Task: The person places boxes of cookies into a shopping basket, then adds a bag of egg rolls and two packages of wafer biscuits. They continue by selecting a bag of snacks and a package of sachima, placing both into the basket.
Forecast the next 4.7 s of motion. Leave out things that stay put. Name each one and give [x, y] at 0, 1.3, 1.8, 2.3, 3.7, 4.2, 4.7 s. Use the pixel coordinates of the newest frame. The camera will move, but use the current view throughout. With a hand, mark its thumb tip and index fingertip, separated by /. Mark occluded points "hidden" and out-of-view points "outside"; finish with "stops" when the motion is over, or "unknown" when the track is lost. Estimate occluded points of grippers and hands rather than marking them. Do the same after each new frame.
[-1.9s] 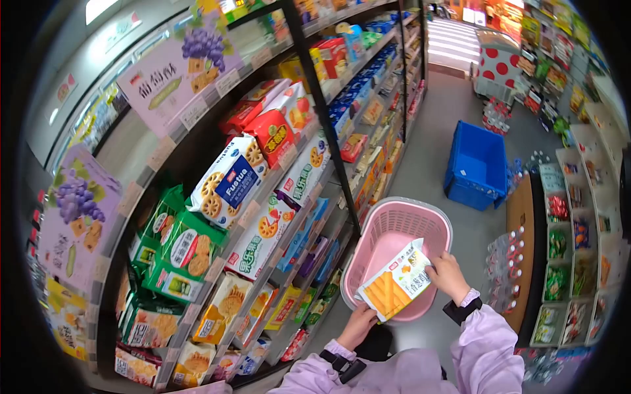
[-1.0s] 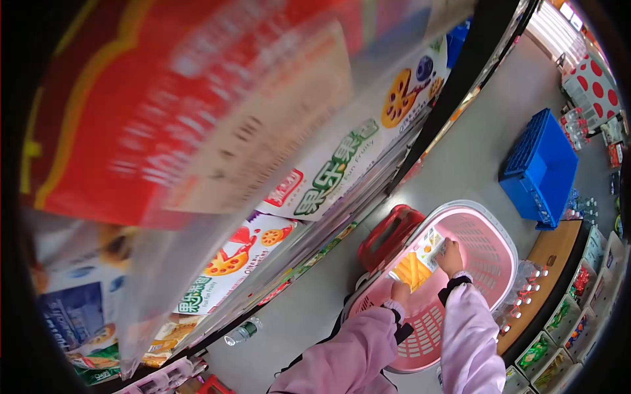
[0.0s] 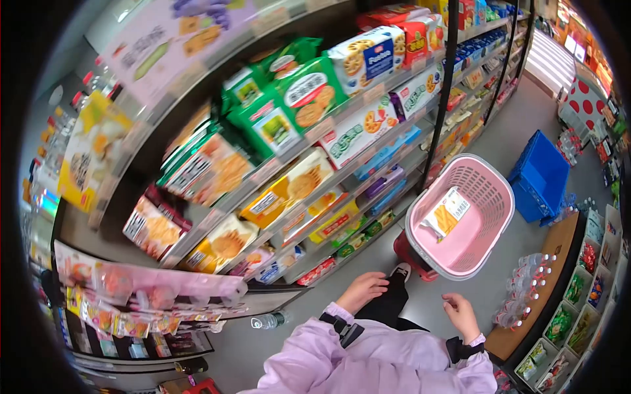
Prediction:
white and yellow egg roll pack with green edge: hidden hidden [303, 254] [299, 255] [411, 288] [458, 284] [465, 226]
left hand: [377, 279]/[383, 275] [291, 288]/[284, 282] [284, 276]/[284, 277] [277, 265]/[277, 266] [369, 305]/[368, 298] [416, 300]/[417, 295] [445, 247]/[443, 247]
right hand: [446, 305]/[446, 296] [332, 303]/[335, 297] [313, 280]/[314, 275] [304, 255]/[305, 251] [438, 312]/[445, 308] [490, 302]/[493, 302] [493, 218]/[498, 219]

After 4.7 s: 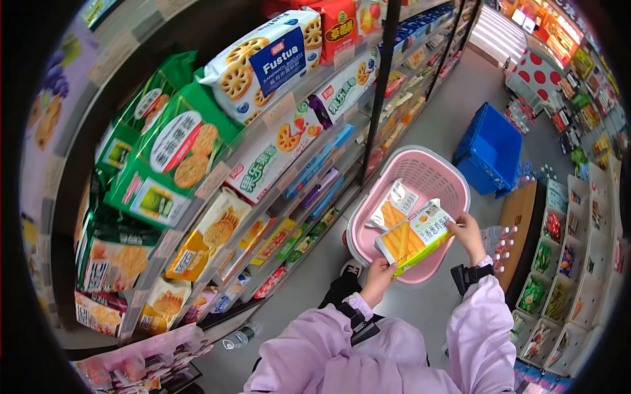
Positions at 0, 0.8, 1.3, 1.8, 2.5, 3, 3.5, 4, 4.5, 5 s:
white and yellow egg roll pack with green edge: [416, 236] [394, 201] [395, 209] stops
green egg roll bag: [295, 239] [295, 239] [295, 239] [295, 239] [295, 239] [295, 239] [295, 239] [295, 239] [293, 238] [296, 268]
left hand: [395, 264]/[393, 261] [395, 228]/[396, 222] [395, 241]/[395, 234] [335, 303]/[340, 296] [284, 345]/[286, 337] [257, 333]/[261, 327] [261, 314]/[266, 311] [279, 285]/[280, 281] [276, 252]/[273, 250] [281, 283]/[281, 279]
right hand: [448, 224]/[453, 223] [416, 195]/[421, 184] [425, 243]/[437, 223] [422, 304]/[434, 282] [380, 340]/[382, 322] [339, 325]/[340, 308] [309, 302]/[312, 288] [311, 263]/[313, 256] [304, 233]/[305, 227] [315, 265]/[316, 261]

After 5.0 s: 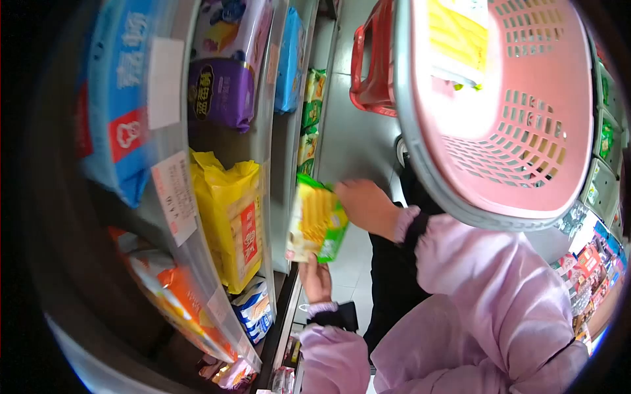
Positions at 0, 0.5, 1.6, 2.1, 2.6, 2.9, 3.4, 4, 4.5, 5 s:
green egg roll bag: [317, 221] [406, 327] [430, 19] [476, 63] stops
green egg roll bag: hidden hidden hidden hidden hidden hidden hidden [288, 202] [377, 320] hidden
left hand: [311, 256]/[306, 244] [377, 370]/[370, 340] [478, 64]/[468, 57] [555, 244]/[544, 194] [325, 255]/[327, 243] [297, 232]/[298, 224] [258, 206]/[256, 200] [289, 235]/[289, 226] [346, 356]/[340, 339] [618, 204]/[590, 123]
right hand: [346, 204]/[343, 195] [511, 368]/[519, 354] outside unknown

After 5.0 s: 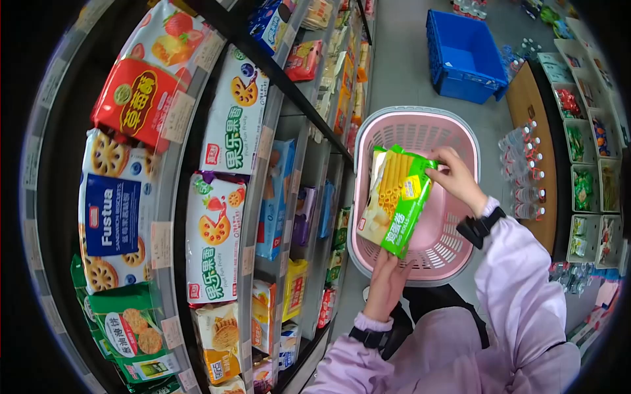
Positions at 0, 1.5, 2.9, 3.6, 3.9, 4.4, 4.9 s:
green egg roll bag: [396, 201] [390, 184] stops
light blue wafer pack: [326, 209] [326, 209] [349, 294] [383, 276] [439, 226] [443, 177] [433, 182]
left hand: [396, 258]/[395, 239] [337, 277]/[330, 275] [336, 317]/[332, 311] [350, 340]/[362, 320] [416, 280]/[425, 268] [379, 297]/[385, 287] [346, 357]/[349, 350]
right hand: [429, 174]/[430, 159] [353, 292]/[352, 277] [371, 315]/[371, 307] [403, 324]/[396, 295] [464, 247]/[468, 224] [443, 183]/[456, 168] [428, 195]/[437, 181]

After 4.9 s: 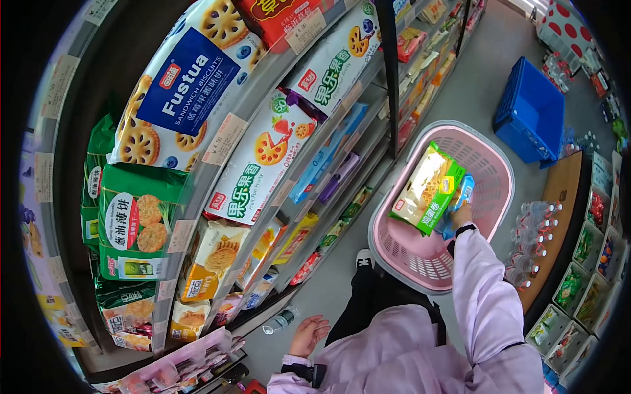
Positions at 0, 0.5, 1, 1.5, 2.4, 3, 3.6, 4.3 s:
light blue wafer pack: hidden hidden hidden hidden [343, 201] [327, 291] [469, 249] [462, 216]
left hand: [316, 323]/[321, 317] [321, 301]/[327, 296] [339, 257]/[344, 254] [333, 207]/[332, 206] [336, 218]/[336, 217] [300, 316]/[305, 311] [432, 295]/[422, 258] [449, 252]/[445, 245]
right hand: [450, 213]/[463, 206] [452, 215]/[455, 205] [375, 305]/[374, 291] [364, 289]/[367, 281] [370, 288]/[372, 280] [354, 318]/[358, 297] [483, 272]/[496, 245] [463, 208]/[474, 195]

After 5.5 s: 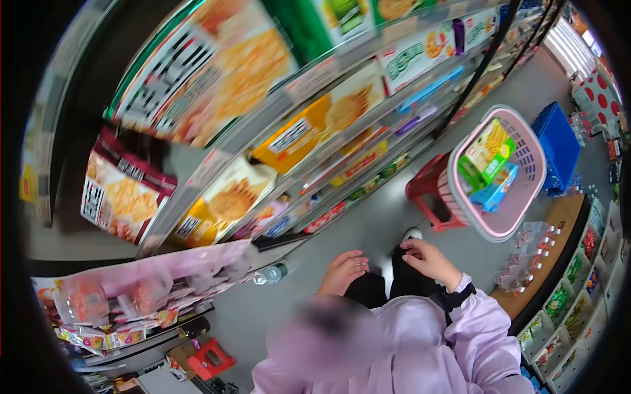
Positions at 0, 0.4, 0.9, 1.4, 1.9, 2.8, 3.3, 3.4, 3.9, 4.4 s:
red and white strawberry wafer pack: hidden hidden hidden [324, 210] [324, 210] [326, 214] [332, 216] [335, 217] [359, 239] [369, 254]
left hand: [354, 260]/[360, 253] [322, 274]/[327, 268] [326, 252]/[329, 251] [317, 235]/[314, 236] [313, 222]/[305, 221] [316, 223]/[308, 223] [322, 230]/[314, 230] [326, 236]/[317, 236] [342, 267]/[334, 262] [337, 296]/[329, 282]
right hand: [405, 259]/[403, 246] [353, 275]/[352, 266] [365, 256]/[364, 254] [373, 244]/[372, 243] [343, 211]/[346, 200] [343, 209]/[342, 202] [350, 212]/[350, 202] [355, 217]/[353, 207] [387, 246]/[386, 229] [412, 278]/[421, 249]

